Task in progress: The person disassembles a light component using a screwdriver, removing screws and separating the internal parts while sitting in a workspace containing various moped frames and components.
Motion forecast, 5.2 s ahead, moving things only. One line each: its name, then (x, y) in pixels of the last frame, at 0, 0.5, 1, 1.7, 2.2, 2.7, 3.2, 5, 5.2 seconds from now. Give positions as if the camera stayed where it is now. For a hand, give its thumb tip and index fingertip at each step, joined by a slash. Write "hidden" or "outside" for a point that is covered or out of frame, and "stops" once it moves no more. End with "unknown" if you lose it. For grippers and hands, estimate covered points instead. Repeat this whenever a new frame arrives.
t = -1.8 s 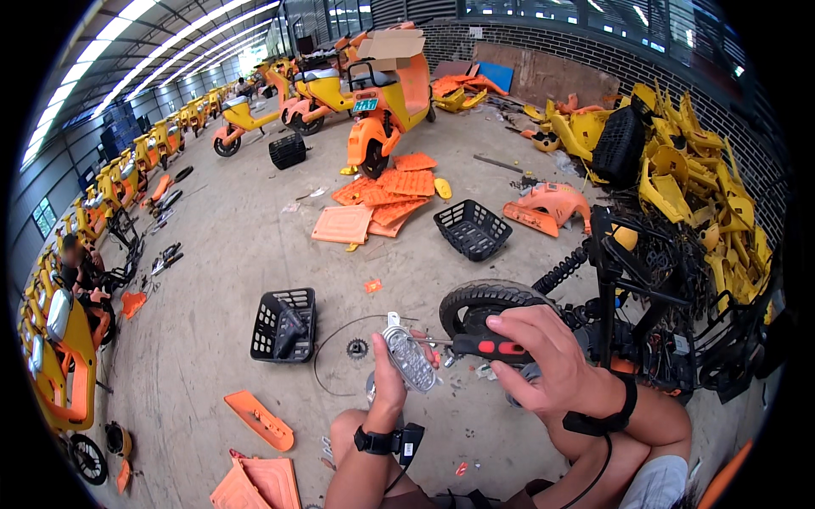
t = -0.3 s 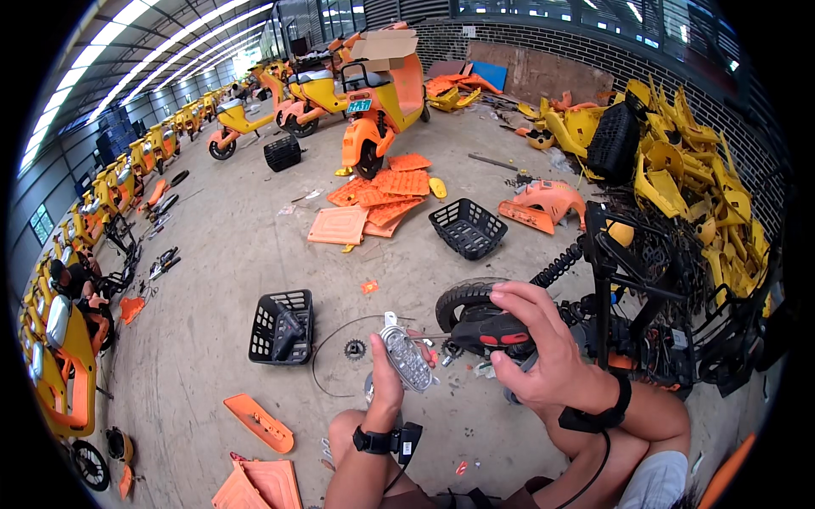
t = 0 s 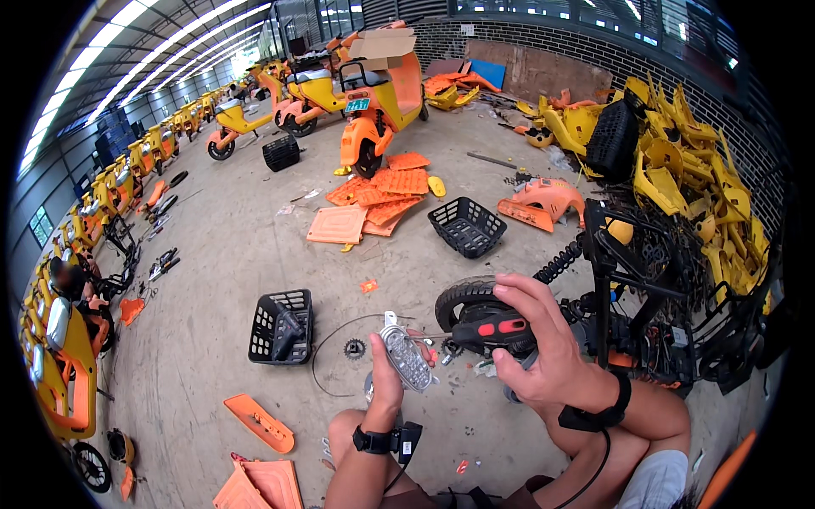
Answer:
clear oval light component: (406, 356) (407, 357) (407, 357) (407, 357) (407, 357) (409, 359) (387, 345) stops
left hand: (365, 334)/(418, 338) (367, 334)/(419, 339) (366, 335)/(417, 338) (368, 334)/(418, 338) (369, 334)/(418, 338) (387, 335)/(418, 339) (407, 341)/(405, 333) stops
right hand: (492, 350)/(500, 291) (502, 352)/(503, 290) (501, 346)/(502, 289) (505, 344)/(506, 283) (498, 348)/(504, 287) (498, 345)/(498, 304) (509, 339)/(512, 286) (513, 333)/(515, 286) (512, 343)/(514, 296)

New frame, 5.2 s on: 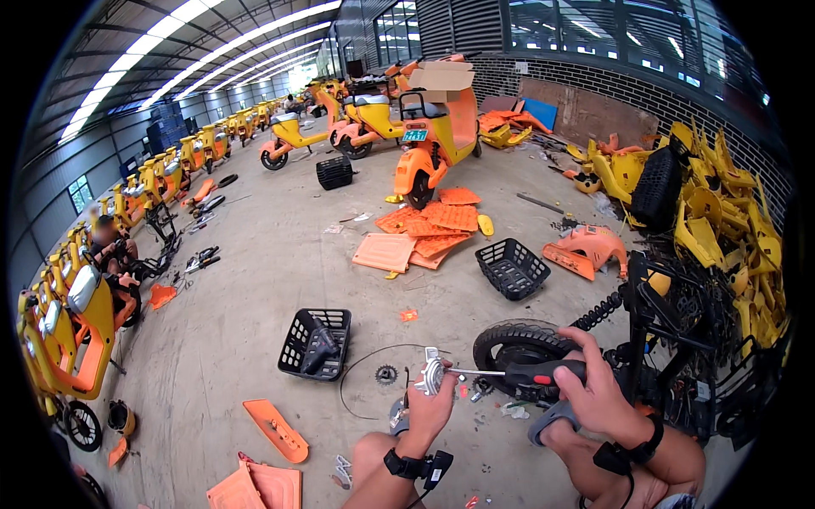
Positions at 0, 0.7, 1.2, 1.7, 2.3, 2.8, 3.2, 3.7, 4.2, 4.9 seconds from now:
clear oval light component: (432, 374) (430, 373) (424, 370) (456, 370) (447, 366) (456, 373) (454, 377) (447, 373) (442, 376) (439, 369)
black and red screwdriver: (525, 375) (524, 371) (520, 373) (537, 374) (521, 387) (521, 398) (525, 396) (521, 392) (515, 395) (518, 376)
left hand: (449, 374)/(448, 367) (449, 372)/(449, 366) (444, 370)/(444, 364) (469, 373)/(466, 371) (460, 377)/(457, 381) (468, 383)/(458, 393) (460, 385)/(456, 390) (460, 381)/(463, 383) (452, 383)/(451, 384) (457, 377)/(460, 380)
right hand: (554, 383)/(561, 340) (557, 371)/(558, 340) (549, 376)/(556, 343) (563, 376)/(567, 353) (535, 401)/(538, 379) (533, 410)/(535, 388) (534, 400)/(532, 399) (530, 408)/(529, 384) (522, 402)/(517, 393) (537, 389)/(536, 366)

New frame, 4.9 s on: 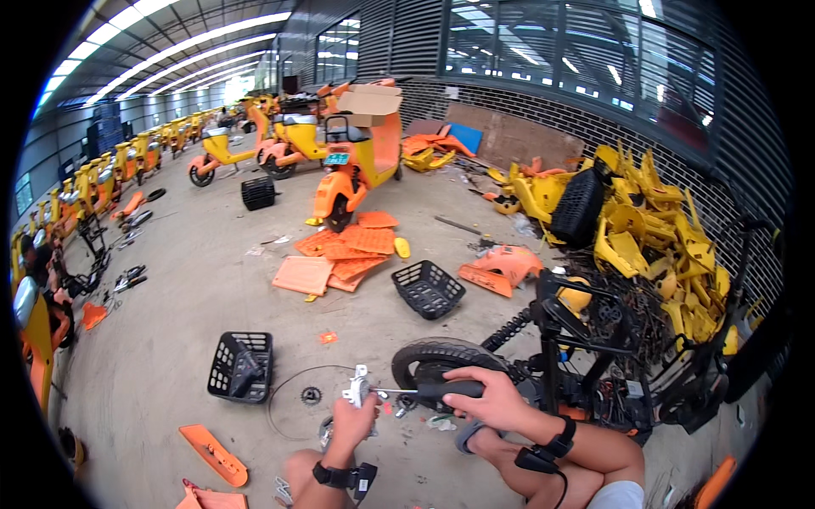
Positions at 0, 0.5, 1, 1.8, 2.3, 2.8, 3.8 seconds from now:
clear oval light component: (359, 387) (363, 383) (377, 379) (379, 375) (378, 379) (364, 385) (367, 389)
black and red screwdriver: (432, 391) (431, 390) (445, 387) (448, 383) (444, 392) (433, 401) (431, 408)
left hand: (376, 394)/(380, 397) (377, 389)/(373, 401) (388, 387)/(384, 398) (389, 381)/(386, 374) (388, 388)/(384, 390) (376, 392)/(377, 388) (378, 398)/(374, 399)
right hand: (451, 401)/(448, 381) (447, 398)/(446, 384) (461, 393)/(460, 374) (470, 380)/(466, 370) (466, 390)/(461, 386) (447, 411)/(446, 394) (441, 418)/(443, 403)

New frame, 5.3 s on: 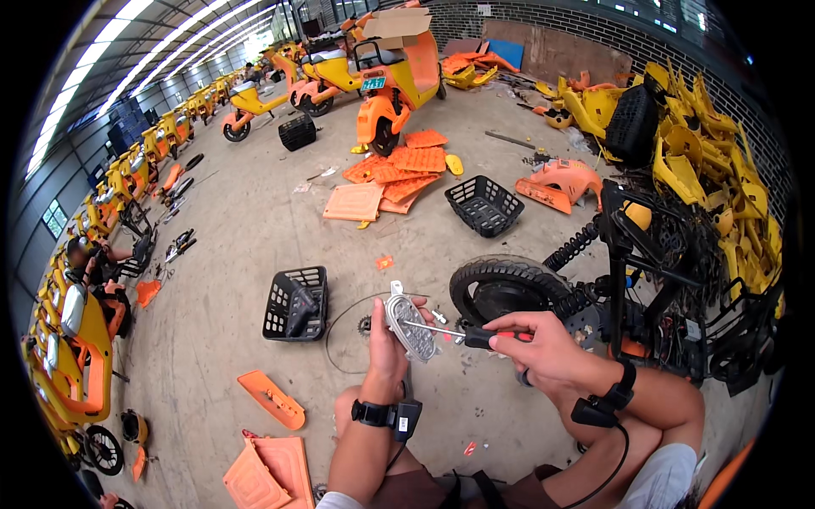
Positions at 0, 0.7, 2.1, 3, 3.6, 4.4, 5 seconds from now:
clear oval light component: (410, 326) (414, 325) (422, 329) (426, 343) (429, 347) (426, 351) (419, 352)
black and red screwdriver: (479, 337) (484, 342) (495, 345) (432, 315) (425, 319) (423, 324) (419, 326)
left hand: (372, 299)/(422, 301) (399, 307)/(423, 303) (395, 300)/(416, 293) (414, 308)/(429, 304) (420, 310)/(422, 305) (412, 313)/(417, 309) (420, 320)/(420, 312)
right hand: (492, 344)/(484, 332) (497, 351)/(492, 338) (513, 333)/(501, 333) (452, 419)/(438, 405) outside outside/(464, 490) (451, 508)/(423, 495)

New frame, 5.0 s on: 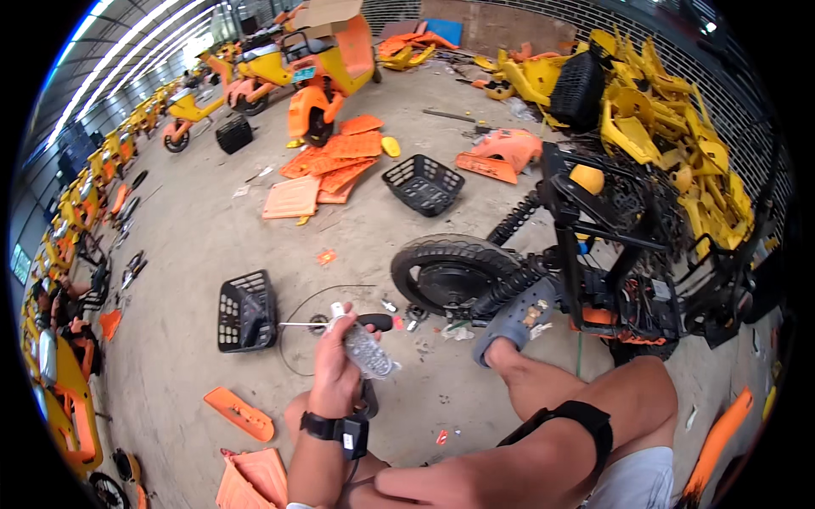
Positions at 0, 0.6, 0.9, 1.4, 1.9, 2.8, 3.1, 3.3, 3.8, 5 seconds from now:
clear oval light component: (364, 349) (377, 347) (385, 347) (381, 344) (344, 332) (347, 337) (344, 339) (339, 338) (354, 332) (358, 330)
black and red screwdriver: (360, 322) (377, 319) (393, 315) (391, 302) (401, 266) (406, 320) (396, 326) (389, 325) (405, 317) (416, 314)
left hand: (359, 315)/(360, 306) (365, 315)/(370, 302) (368, 318)/(388, 300) (368, 313)/(383, 297) (302, 310)/(330, 299) (311, 310)/(336, 304) (310, 310)/(335, 305) (309, 309)/(335, 305) (328, 305)/(349, 303) (332, 303)/(352, 299)
right hand: outside (393, 446)/(358, 436) (417, 300)/(407, 286) (415, 294)/(408, 307) (438, 261)/(429, 268) (426, 331)/(422, 300) (417, 343)/(417, 303) (414, 341)/(415, 291) (434, 311)/(435, 296) (444, 308)/(445, 289)

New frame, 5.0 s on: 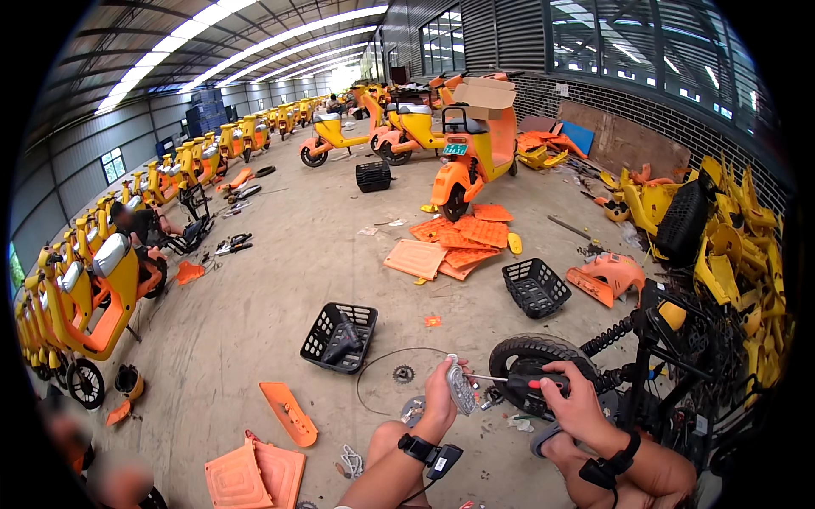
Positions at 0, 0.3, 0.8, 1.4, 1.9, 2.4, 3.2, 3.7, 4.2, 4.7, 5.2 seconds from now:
black and red screwdriver: (522, 383) (525, 380) (523, 382) (523, 384) (525, 382) (519, 382) (538, 382) (528, 375) (533, 376) (532, 376) (531, 368)
right hand: (545, 383)/(548, 371) (550, 379)/(552, 370) (545, 377)/(545, 374) (544, 387)/(548, 375) (544, 388)/(548, 373) (537, 389)/(542, 371) (556, 380)/(559, 359) (544, 382)/(547, 352) (549, 380)/(553, 352) (546, 380)/(556, 342) (543, 379)/(559, 336)

